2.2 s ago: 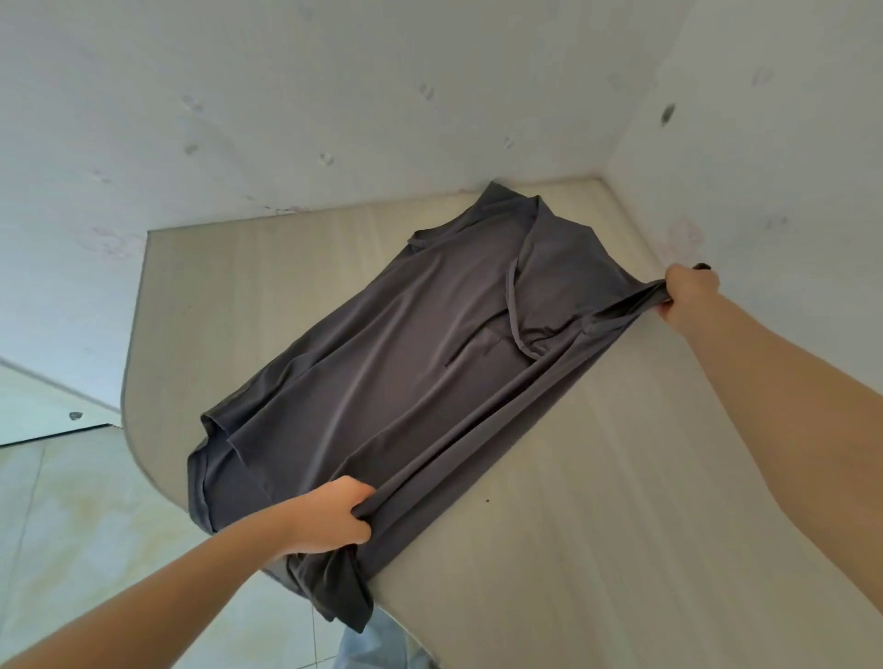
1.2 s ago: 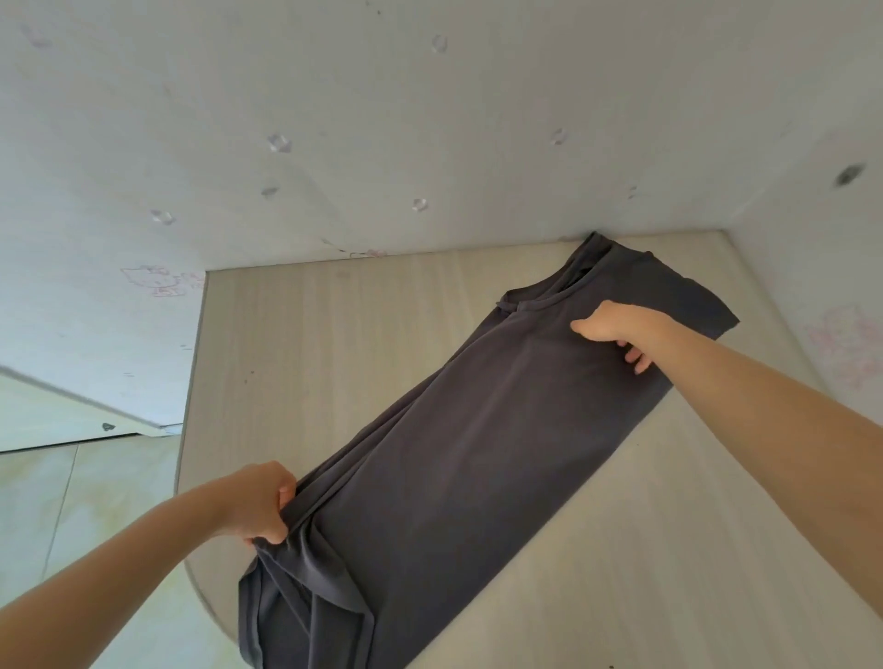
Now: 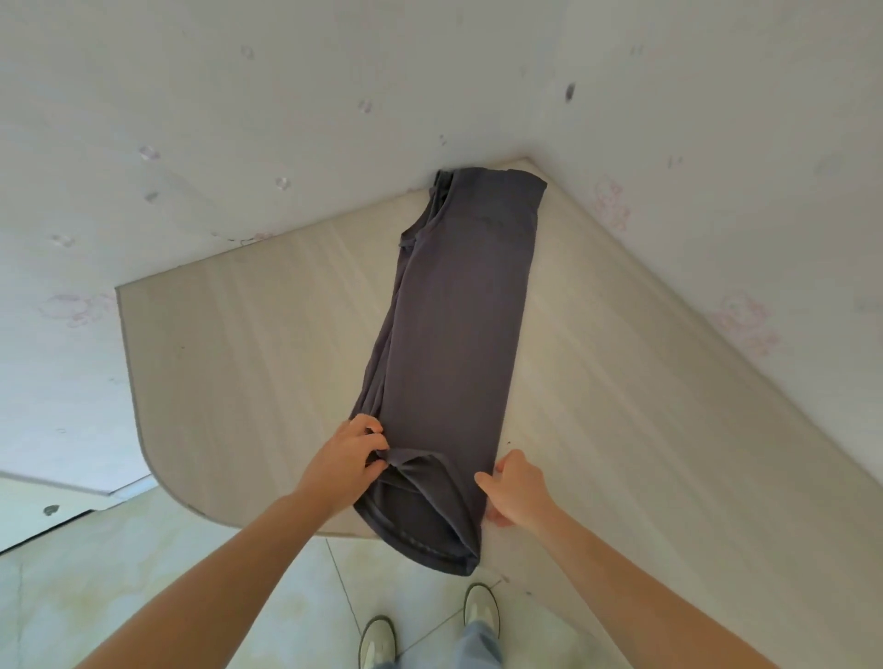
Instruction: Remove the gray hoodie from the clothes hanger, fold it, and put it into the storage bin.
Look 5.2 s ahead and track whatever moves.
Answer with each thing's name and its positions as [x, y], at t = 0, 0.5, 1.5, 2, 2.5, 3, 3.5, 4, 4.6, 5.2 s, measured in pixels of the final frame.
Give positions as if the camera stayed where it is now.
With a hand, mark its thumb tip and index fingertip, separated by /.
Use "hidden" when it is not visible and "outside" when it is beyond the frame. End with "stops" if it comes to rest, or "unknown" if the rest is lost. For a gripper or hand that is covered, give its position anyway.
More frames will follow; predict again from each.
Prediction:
dark gray hoodie: [453, 359] [439, 362] [451, 295] [466, 292] [463, 288] [436, 340] [431, 317] [450, 307] [453, 326] [497, 441]
left hand: [385, 455]/[390, 445] [349, 454]/[338, 436] [395, 302]/[394, 304] [408, 337]/[393, 329] [392, 337]/[380, 342] [364, 387]/[355, 370] [371, 245]/[375, 259] [394, 285]/[376, 285] [411, 302]/[409, 315] [449, 371]/[461, 382]
right hand: [475, 472]/[499, 470] [448, 500]/[462, 498] [518, 333]/[515, 335] [514, 343]/[516, 352] [510, 352]/[513, 355] [507, 395]/[515, 385] [530, 286]/[521, 291] [519, 287]/[523, 299] [508, 303]/[516, 321] [595, 437]/[578, 432]

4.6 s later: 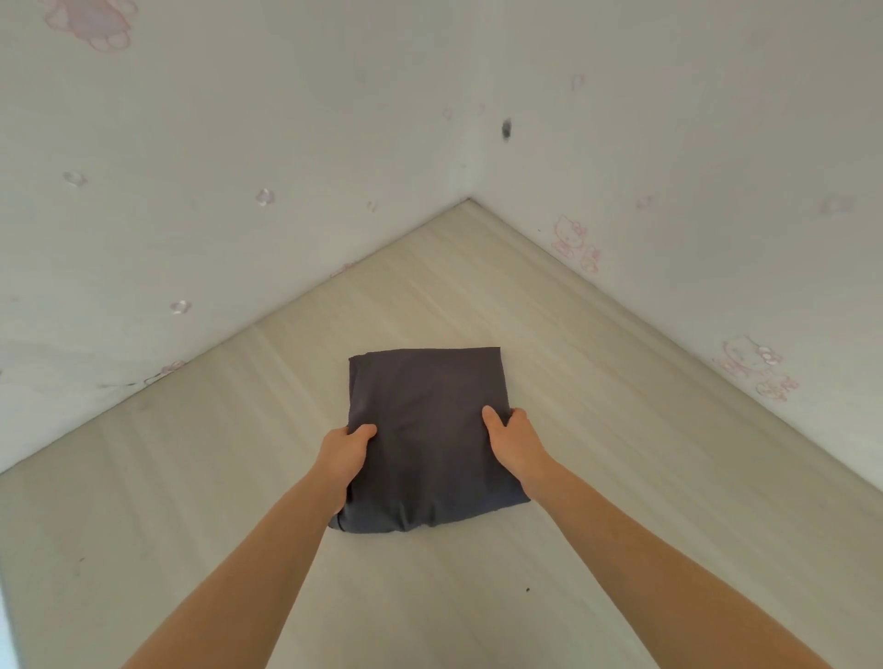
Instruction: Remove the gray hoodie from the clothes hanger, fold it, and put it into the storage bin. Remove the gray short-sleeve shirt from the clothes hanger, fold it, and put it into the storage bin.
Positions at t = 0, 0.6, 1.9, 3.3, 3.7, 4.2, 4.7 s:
dark gray hoodie: [428, 439] [519, 632] outside outside outside outside outside
left hand: [372, 426]/[373, 436] [438, 544]/[455, 545] outside outside outside outside unknown
right hand: [488, 405]/[500, 416] [645, 619]/[618, 599] outside outside outside outside unknown

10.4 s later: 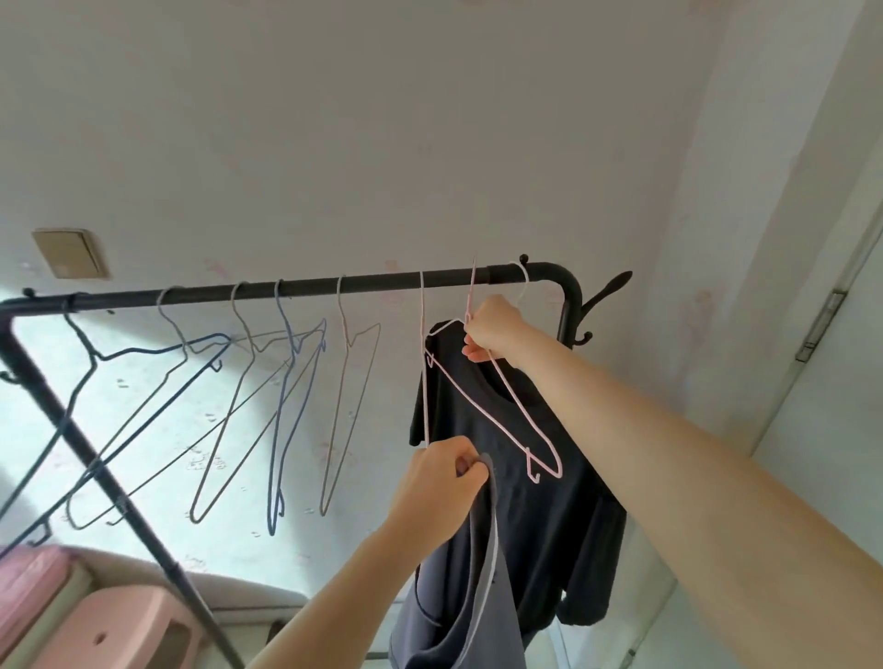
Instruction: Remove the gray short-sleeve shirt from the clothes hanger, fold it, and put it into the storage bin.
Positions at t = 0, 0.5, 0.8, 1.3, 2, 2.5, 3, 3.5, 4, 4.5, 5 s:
gray short-sleeve shirt: [458, 586] [457, 610] [415, 648] outside hidden hidden hidden hidden hidden hidden hidden
pink wire hanger: [487, 386] [487, 392] [479, 408] [479, 408] hidden hidden hidden hidden hidden hidden hidden
left hand: [481, 454]/[482, 472] [473, 471]/[454, 491] [404, 462]/[387, 498] outside unknown
right hand: [470, 324]/[472, 320] [482, 365]/[483, 375] [424, 390]/[427, 394] outside unknown

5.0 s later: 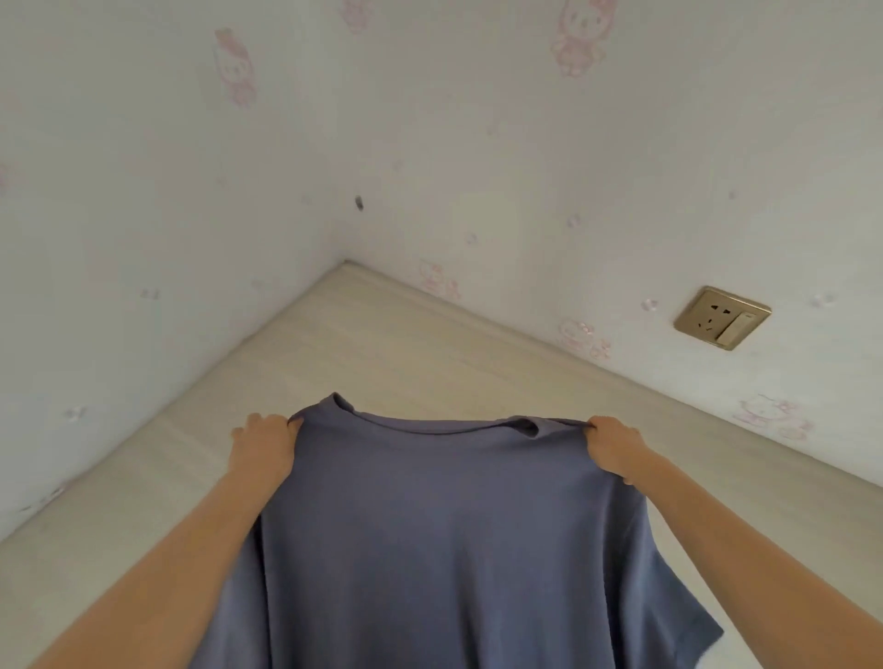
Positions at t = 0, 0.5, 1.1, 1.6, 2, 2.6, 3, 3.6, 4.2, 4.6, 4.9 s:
gray short-sleeve shirt: [441, 552] [430, 481] [413, 454] [398, 442] [376, 446] [399, 512] [402, 512] [368, 510] [350, 516] [363, 488] [359, 495]
left hand: [285, 416]/[285, 420] [334, 380]/[318, 341] [351, 397]/[318, 365] [341, 365]/[327, 340] [445, 450]/[430, 415] [553, 584]/[506, 535] [526, 664]/[498, 573] outside outside/[356, 639] outside/[226, 663] outside
right hand: [599, 431]/[590, 439] [514, 372]/[516, 357] [466, 389]/[472, 359] [492, 371]/[494, 350] [583, 403]/[607, 393] [597, 401]/[613, 402] [629, 343]/[606, 353] [411, 283]/[413, 262] [478, 371]/[472, 354] [557, 422]/[558, 414] [546, 393]/[557, 390]

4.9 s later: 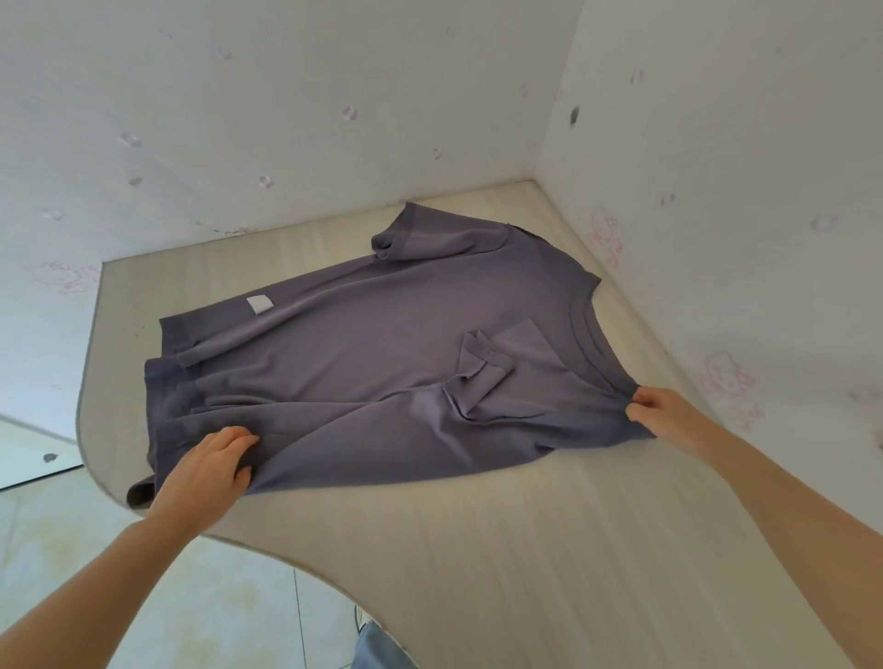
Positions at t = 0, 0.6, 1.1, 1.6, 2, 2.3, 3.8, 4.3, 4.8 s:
gray short-sleeve shirt: [393, 366] [412, 383] [403, 378] [403, 381] [410, 401] [403, 395] [399, 404] [397, 429] [400, 433]
left hand: [237, 476]/[245, 450] [233, 459]/[229, 471] [227, 469]/[204, 479] [313, 489]/[304, 435] [300, 516]/[311, 457] [281, 430]/[287, 394] [226, 302]/[228, 309] [216, 397]/[222, 396] [249, 448]/[271, 417]
right hand: [635, 413]/[649, 415] [617, 402]/[624, 392] [589, 334]/[589, 325] [512, 395]/[518, 363] [534, 450]/[530, 411] [535, 356]/[538, 355] [581, 257]/[582, 273] [620, 385]/[621, 388] [562, 404]/[568, 388]

